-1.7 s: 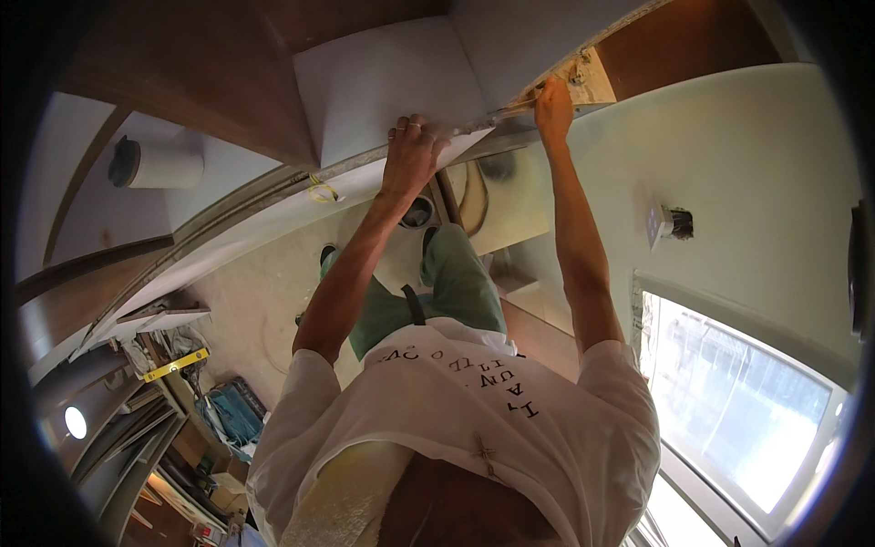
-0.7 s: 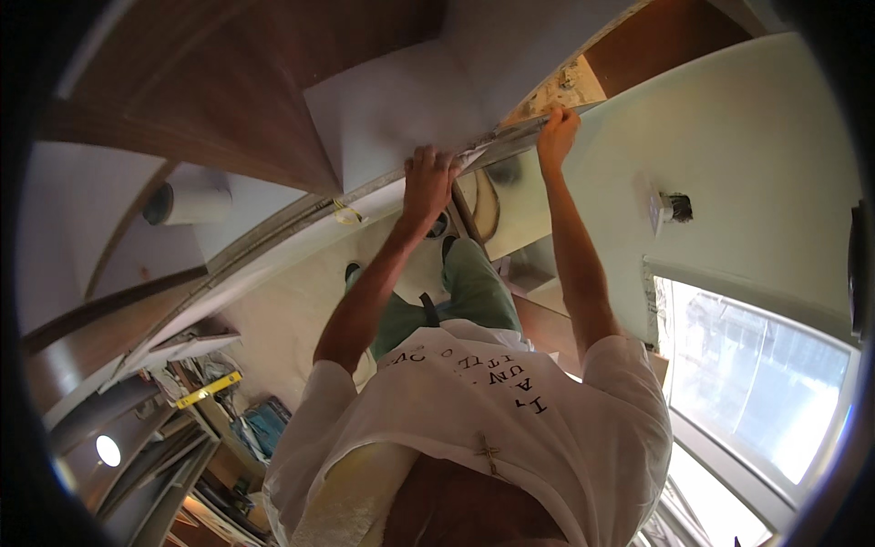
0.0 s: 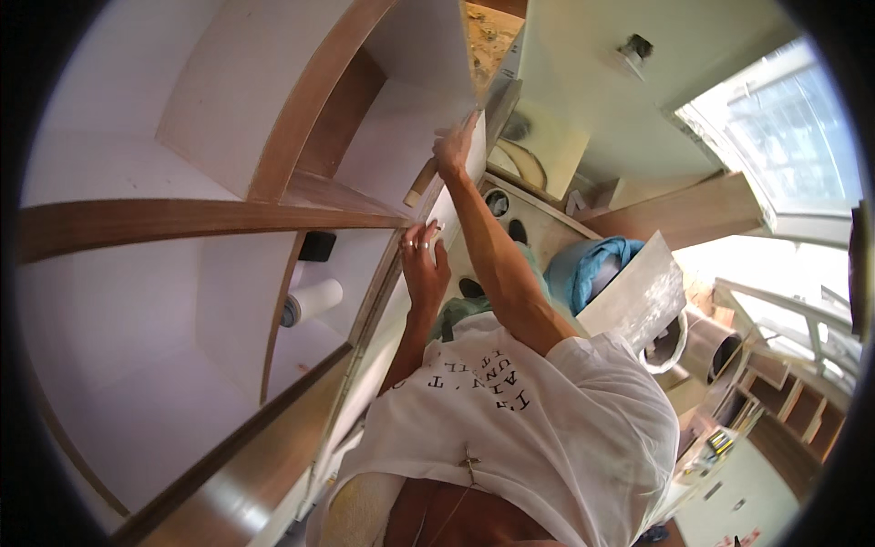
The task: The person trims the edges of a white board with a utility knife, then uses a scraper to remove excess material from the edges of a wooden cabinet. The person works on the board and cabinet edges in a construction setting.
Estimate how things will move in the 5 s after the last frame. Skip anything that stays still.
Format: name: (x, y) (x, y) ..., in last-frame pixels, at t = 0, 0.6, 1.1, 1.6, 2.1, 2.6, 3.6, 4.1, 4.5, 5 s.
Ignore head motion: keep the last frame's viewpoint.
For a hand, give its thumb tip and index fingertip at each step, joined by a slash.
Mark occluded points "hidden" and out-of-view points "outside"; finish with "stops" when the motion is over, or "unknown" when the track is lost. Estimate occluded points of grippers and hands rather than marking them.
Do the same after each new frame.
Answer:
metal file with wooden handle: (442, 155) (446, 146) (453, 137) (457, 138) (444, 152) (453, 140) (454, 149) (449, 140) (473, 159) (490, 168)
left hand: (442, 243)/(435, 222) (438, 275)/(441, 255) (429, 291)/(435, 274) (434, 295)/(440, 280) (443, 297)/(450, 284) (441, 296)/(448, 282) (444, 298)/(450, 286) (447, 297)/(446, 290) (451, 268)/(456, 253) (476, 229)/(463, 218)
right hand: (455, 126)/(468, 114) (459, 120)/(471, 108) (461, 111)/(473, 101) (466, 114)/(480, 106) (457, 118)/(472, 107) (457, 110)/(473, 100) (457, 113)/(475, 100) (456, 111)/(476, 103) (480, 129)/(498, 122) (511, 135)/(519, 129)

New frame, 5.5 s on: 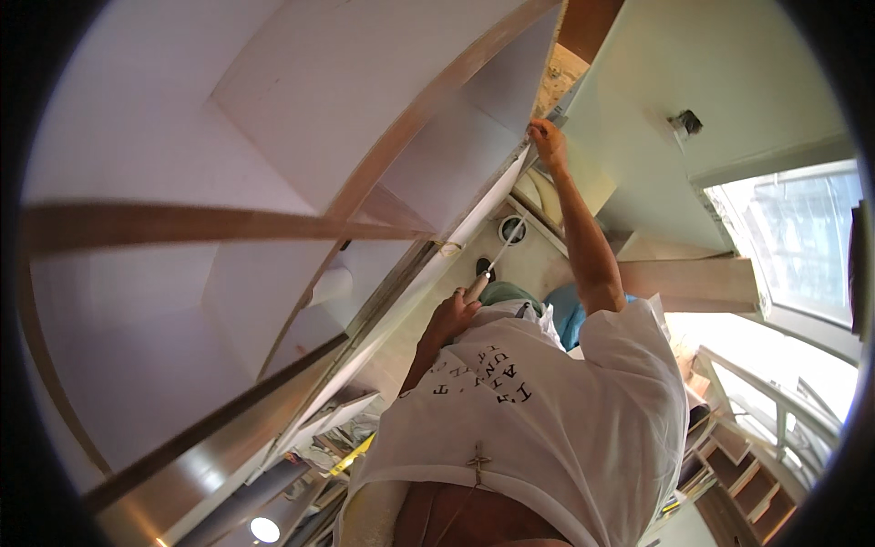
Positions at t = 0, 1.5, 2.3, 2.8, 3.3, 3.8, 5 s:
metal file with wooden handle: (492, 263) (513, 262) (505, 291) (477, 373) (482, 407) (470, 427) (413, 434)
left hand: (478, 303)/(462, 291) (524, 274)/(513, 280) (509, 300)/(509, 312) (489, 382)/(489, 382) (497, 404)/(498, 403) (477, 421)/(475, 420) (457, 489)/(455, 485)
right hand: (533, 128)/(532, 121) (530, 73)/(526, 70) (479, 166)/(473, 163) (447, 313)/(451, 314) (446, 319)/(449, 315) (388, 371)/(392, 368) (410, 439)/(412, 439)

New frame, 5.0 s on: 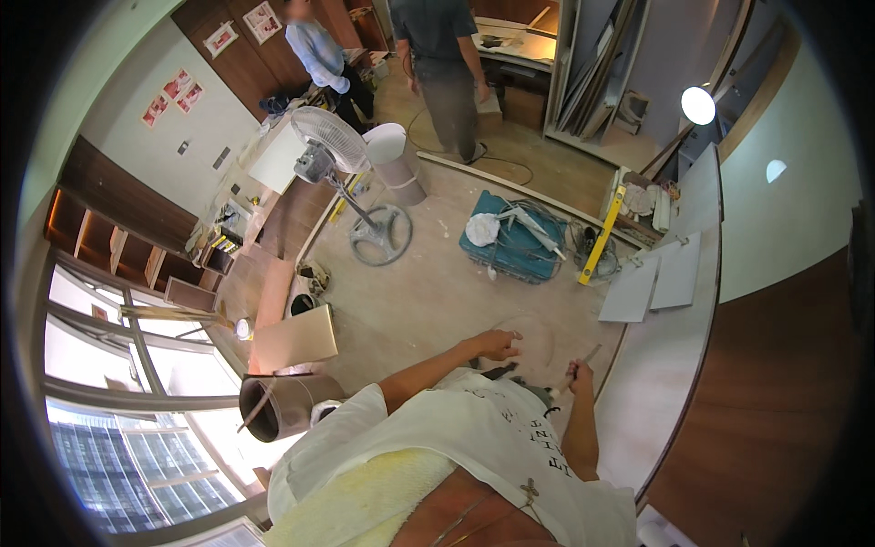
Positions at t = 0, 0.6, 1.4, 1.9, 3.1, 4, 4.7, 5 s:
metal file with wooden handle: (576, 372) (502, 480) (511, 546) outside outside outside outside outside
left hand: (518, 355)/(517, 342) (505, 387)/(510, 381) (546, 485)/(551, 480) (550, 515)/(554, 511) (562, 542)/(560, 540) outside/(556, 546) stops
right hand: (577, 360)/(575, 363) (506, 476)/(506, 472) outside outside outside outside outside outside

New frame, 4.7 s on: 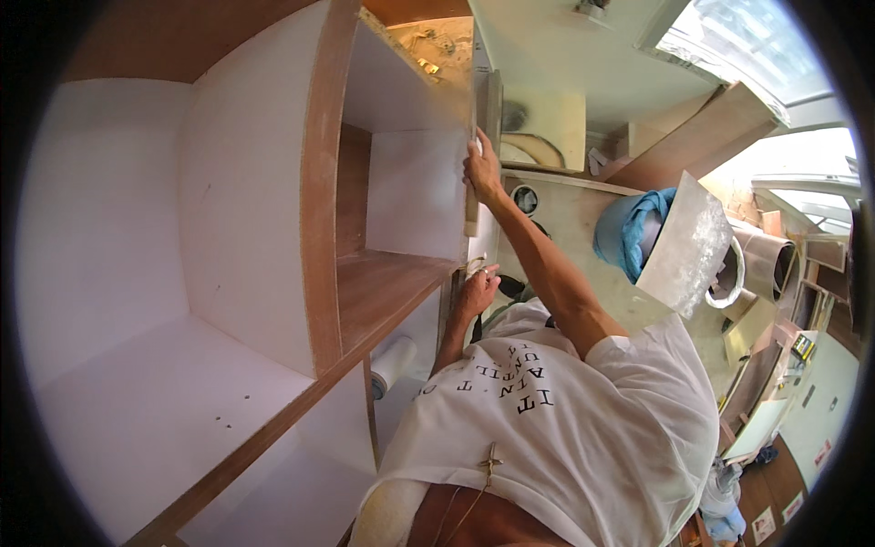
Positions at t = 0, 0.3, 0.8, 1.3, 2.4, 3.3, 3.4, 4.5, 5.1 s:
metal file with wooden handle: (473, 178) (488, 216) (488, 214) (486, 211) (475, 146) (486, 196) (486, 200) (489, 195) (461, 94)
right hand: (469, 147)/(474, 133) (479, 179)/(481, 162) (476, 179)/(475, 162) (473, 168)/(473, 154) (459, 119)/(460, 118) (464, 163)/(469, 138) (463, 164)/(468, 139) (464, 152)/(467, 127) (438, 75)/(438, 64)

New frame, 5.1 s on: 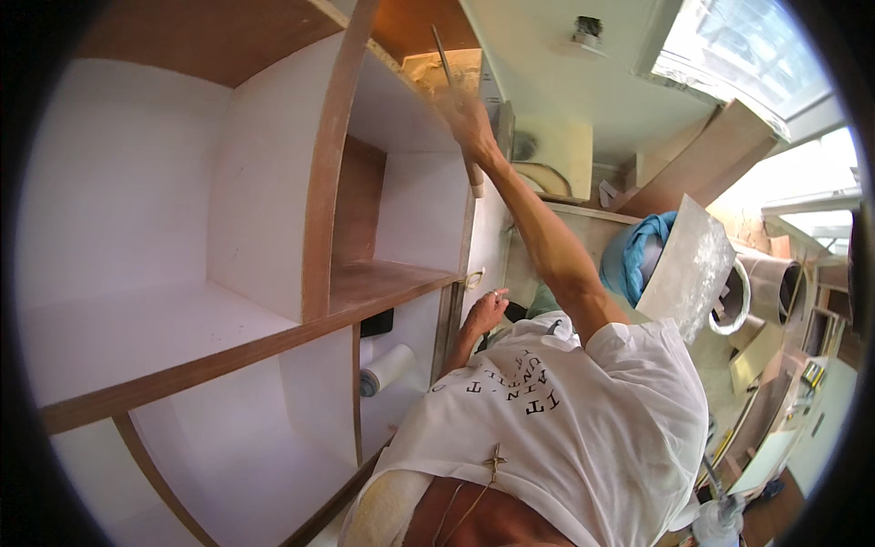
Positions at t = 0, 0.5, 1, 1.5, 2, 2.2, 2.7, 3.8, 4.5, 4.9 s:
metal file with wooden handle: (461, 116) (453, 113) (450, 117) (475, 208) (474, 212) (470, 143) (460, 121) (455, 112) (447, 110) (512, 157)
right hand: (440, 99)/(442, 90) (440, 107)/(440, 105) (435, 113)/(436, 107) (459, 171)/(461, 172) (457, 171)/(454, 170) (461, 114)/(465, 110) (441, 107)/(440, 106) (439, 106)/(440, 107) (434, 107)/(435, 101) (494, 145)/(497, 153)

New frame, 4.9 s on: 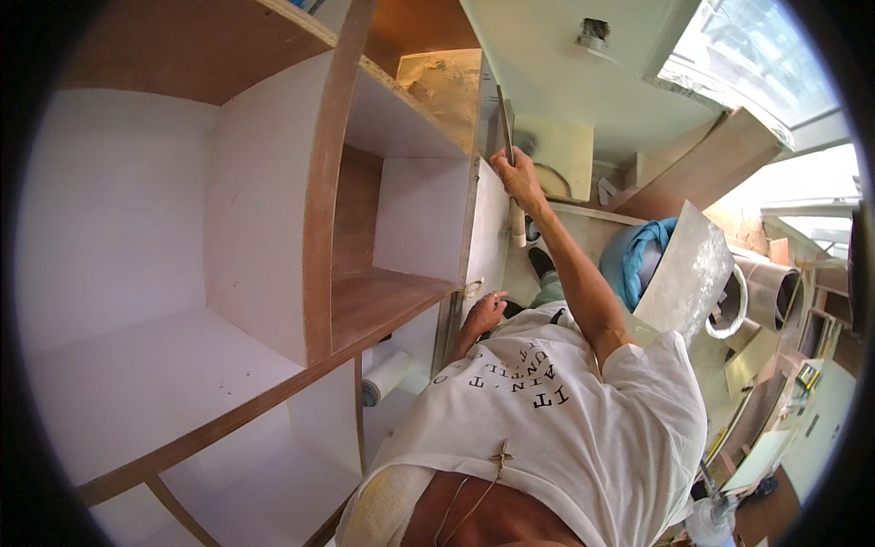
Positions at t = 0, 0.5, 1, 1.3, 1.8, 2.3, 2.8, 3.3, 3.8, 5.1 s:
metal file with wooden handle: (513, 167) (460, 127) (448, 123) (457, 121) (444, 119) (411, 157) (381, 160) (372, 165) (378, 139) (403, 135)
left hand: (503, 303)/(503, 294) (497, 302)/(496, 292) (495, 307)/(494, 298) (492, 298)/(492, 287) (495, 305)/(496, 295) (497, 303)/(497, 294) (498, 305)/(499, 295) (490, 316)/(491, 307) (484, 323)/(485, 314) (489, 324)/(490, 313)
right hand: (494, 155)/(497, 163) (444, 120)/(444, 118) (440, 119)/(441, 120) (440, 116)/(442, 116) (435, 114)/(441, 113) (403, 149)/(413, 107) (370, 128)/(385, 89) (359, 121)/(378, 86) (370, 96)/(390, 61) (396, 99)/(409, 70)

